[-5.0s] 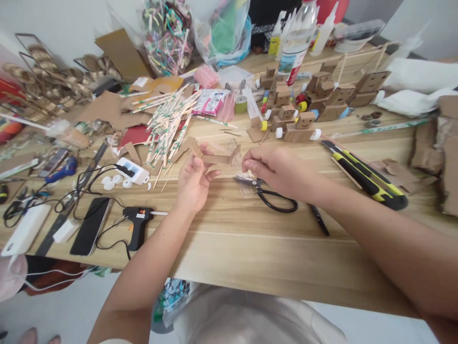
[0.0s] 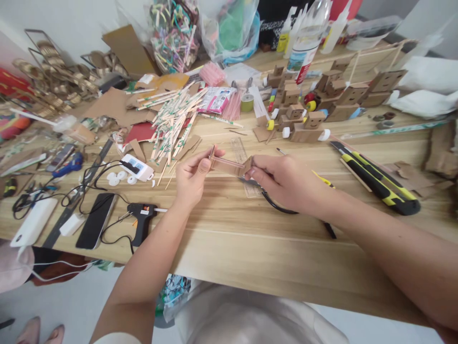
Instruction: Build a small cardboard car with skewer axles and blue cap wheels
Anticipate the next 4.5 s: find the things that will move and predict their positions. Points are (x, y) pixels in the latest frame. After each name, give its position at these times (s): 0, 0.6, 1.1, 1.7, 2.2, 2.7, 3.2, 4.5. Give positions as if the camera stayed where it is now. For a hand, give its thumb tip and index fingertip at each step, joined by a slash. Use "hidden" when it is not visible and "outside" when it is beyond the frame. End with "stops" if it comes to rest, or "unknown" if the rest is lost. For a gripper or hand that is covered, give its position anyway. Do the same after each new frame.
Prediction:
folded brown cardboard strip: (229, 166) (235, 169) (238, 171) (235, 168) (239, 173) (241, 174) (238, 169) (264, 203)
thin pale pink straw: (228, 161) (237, 167) hidden hidden hidden hidden (224, 172) (293, 209)
left hand: (208, 158)/(215, 148) (231, 169)/(230, 156) (244, 181)/(235, 166) (239, 177)/(233, 163) (248, 186)/(238, 167) (250, 190)/(239, 169) (233, 169)/(231, 162) (248, 186)/(240, 193)
right hand: (247, 169)/(251, 182) (253, 165)/(249, 177) (245, 169)/(245, 183) (241, 171)/(239, 179) (243, 175)/(244, 188) (243, 177)/(242, 190) (245, 168)/(246, 180) (251, 180)/(249, 188)

